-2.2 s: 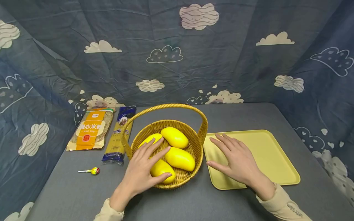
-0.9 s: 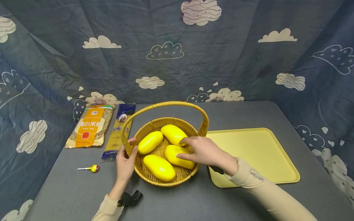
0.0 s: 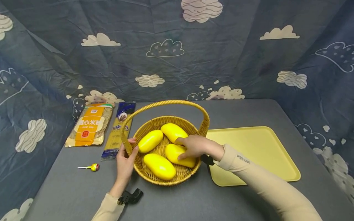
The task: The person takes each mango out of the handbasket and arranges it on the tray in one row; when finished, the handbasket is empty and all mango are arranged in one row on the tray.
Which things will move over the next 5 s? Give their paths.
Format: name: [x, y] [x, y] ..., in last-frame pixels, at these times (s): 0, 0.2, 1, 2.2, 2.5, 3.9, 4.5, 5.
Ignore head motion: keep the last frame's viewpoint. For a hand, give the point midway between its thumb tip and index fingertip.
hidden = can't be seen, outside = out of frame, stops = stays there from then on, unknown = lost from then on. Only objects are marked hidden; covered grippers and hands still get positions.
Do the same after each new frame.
yellow mango: [180, 155] [180, 155] [180, 157] [184, 144] [191, 145] [221, 142] [221, 147] [220, 150]
right hand: [182, 150] [181, 151] [178, 153] [187, 141] [195, 142] [227, 136] [227, 140] [225, 143]

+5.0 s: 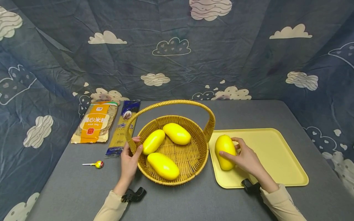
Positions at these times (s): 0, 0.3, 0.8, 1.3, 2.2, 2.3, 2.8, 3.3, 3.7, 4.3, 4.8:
yellow mango: [177, 134] [177, 134] [177, 134] [177, 134] [177, 134] [177, 134] [177, 134] [177, 134] [177, 134] [177, 136] [178, 142]
right hand: [231, 145] [231, 145] [232, 146] [236, 147] [216, 144] [210, 143] [186, 137] [178, 132] [177, 130] [176, 130] [178, 136]

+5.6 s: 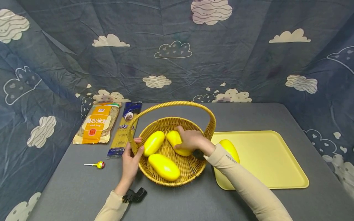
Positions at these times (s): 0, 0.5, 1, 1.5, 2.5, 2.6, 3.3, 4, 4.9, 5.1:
yellow mango: [179, 143] [179, 142] [176, 141] [175, 140] [190, 144] [195, 145] [229, 139] [253, 135] [249, 147] [248, 149]
right hand: [180, 138] [180, 138] [177, 136] [177, 135] [195, 142] [200, 143] [237, 137] [260, 133] [253, 140] [253, 141]

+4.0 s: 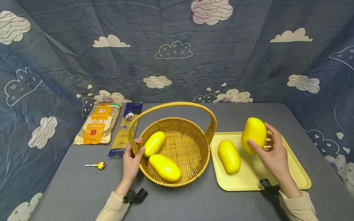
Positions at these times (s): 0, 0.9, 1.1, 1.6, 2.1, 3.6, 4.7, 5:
yellow mango: [254, 136] [250, 148] [250, 149] [249, 152] stops
right hand: [261, 133] [255, 140] [254, 142] [253, 143] [254, 144] [238, 143] [179, 151] [174, 156]

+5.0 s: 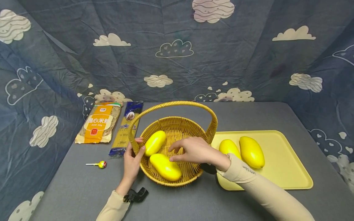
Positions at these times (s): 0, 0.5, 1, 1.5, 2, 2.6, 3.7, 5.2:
yellow mango: [165, 167] [165, 167] [165, 168] [166, 168] [170, 167] [178, 165] [182, 155] [189, 144]
right hand: [175, 155] [170, 160] [167, 161] [167, 164] [171, 164] [178, 163] [182, 152] [194, 141]

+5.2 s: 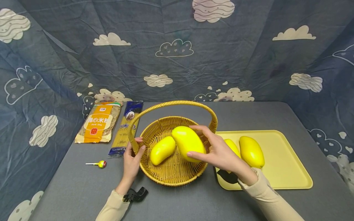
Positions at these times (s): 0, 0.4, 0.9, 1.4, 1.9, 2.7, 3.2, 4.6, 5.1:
yellow mango: [189, 144] [203, 143] [232, 140] [257, 135] [270, 139] [273, 147] [271, 149] stops
right hand: [194, 141] [209, 140] [240, 137] [265, 132] [277, 135] [282, 142] [280, 144] [280, 144] [260, 142]

